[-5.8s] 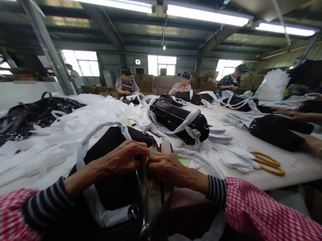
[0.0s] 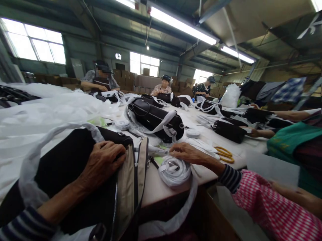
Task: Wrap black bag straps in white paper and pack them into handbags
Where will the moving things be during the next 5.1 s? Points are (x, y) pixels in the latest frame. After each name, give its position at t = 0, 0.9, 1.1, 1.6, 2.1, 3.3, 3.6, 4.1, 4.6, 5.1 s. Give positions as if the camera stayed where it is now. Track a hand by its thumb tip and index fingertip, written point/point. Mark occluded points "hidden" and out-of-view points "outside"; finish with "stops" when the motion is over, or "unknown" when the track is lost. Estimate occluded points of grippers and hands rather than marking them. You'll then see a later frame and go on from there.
black handbag with beige lining and white-wrapped handles: (83, 187) (90, 183) (89, 184) (88, 186) (90, 183) (82, 190) stops
coiled strap wrapped in white paper: (175, 170) (176, 174) (176, 174) (176, 174) (176, 174) (172, 175) (180, 171) (174, 170) (180, 165) (180, 165)
thin plastic tag fastener: hidden hidden hidden (186, 152) (182, 153) hidden hidden hidden hidden (175, 188)
right hand: (171, 155)/(170, 158) (170, 144)/(169, 141) (167, 141)/(167, 141) (186, 151)/(187, 154) (182, 152)/(185, 154) (159, 178)/(160, 183) (169, 178)/(168, 181) (160, 169)/(162, 175) (161, 167)/(162, 169) (156, 165)/(160, 168)

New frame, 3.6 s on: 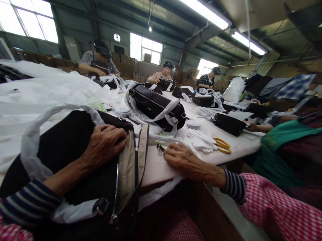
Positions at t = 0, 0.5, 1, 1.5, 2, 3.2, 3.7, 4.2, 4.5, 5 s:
black handbag with beige lining and white-wrapped handles: (86, 167) (85, 168) (86, 167) (86, 168) (87, 166) (84, 178) (81, 175) (87, 175) (85, 173) (93, 172)
coiled strap wrapped in white paper: (179, 158) (174, 156) (179, 153) (179, 152) (182, 153) (158, 150) (155, 150) (157, 154) (161, 157) (163, 157)
thin plastic tag fastener: hidden hidden hidden (174, 172) hidden hidden hidden hidden hidden (136, 125)
left hand: (126, 138)/(123, 140) (126, 138)/(124, 140) (126, 138)/(124, 140) (125, 138)/(124, 139) (126, 138)/(123, 140) (118, 135)/(118, 140) (120, 136)/(120, 142) (123, 140)/(124, 142) (123, 138)/(122, 141) (129, 120)/(124, 126)
right hand: (168, 163)/(167, 165) (161, 155)/(162, 159) (161, 153)/(162, 155) (156, 151)/(160, 153) (158, 149)/(158, 150) (135, 145)/(136, 145) (131, 144)/(134, 144) (131, 145)/(136, 145) (137, 142)/(143, 142) (144, 128)/(147, 131)

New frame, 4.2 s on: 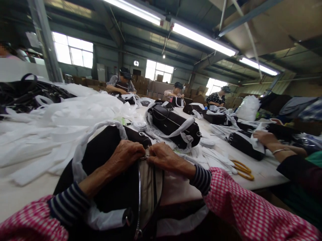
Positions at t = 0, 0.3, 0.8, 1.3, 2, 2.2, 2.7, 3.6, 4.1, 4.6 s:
black handbag with beige lining and white-wrapped handles: (116, 184) (116, 182) (122, 182) stops
coiled strap wrapped in white paper: (174, 171) (178, 175) (181, 175) (179, 175) (179, 176) (179, 177) (177, 176) (177, 178) (177, 177) (175, 182)
thin plastic tag fastener: hidden hidden (158, 141) (153, 141) (154, 142) (153, 142) (151, 144) (151, 144) (151, 145) (152, 148)
left hand: (143, 153)/(144, 156) (144, 152)/(142, 155) (153, 137)/(147, 141) (153, 142)/(152, 145) (153, 146)/(154, 145) (153, 145)/(153, 147) (152, 146)/(152, 150) (152, 145)/(152, 149) (153, 146)/(151, 150) (153, 149)/(152, 153)
right hand: (150, 159)/(155, 160) (157, 157)/(162, 158) (164, 145)/(166, 148) (155, 139)/(156, 141) (155, 139)/(155, 146) (156, 139)/(156, 145) (153, 142)/(154, 148) (152, 141)/(154, 149) (151, 144)/(154, 149) (153, 146)/(156, 152)

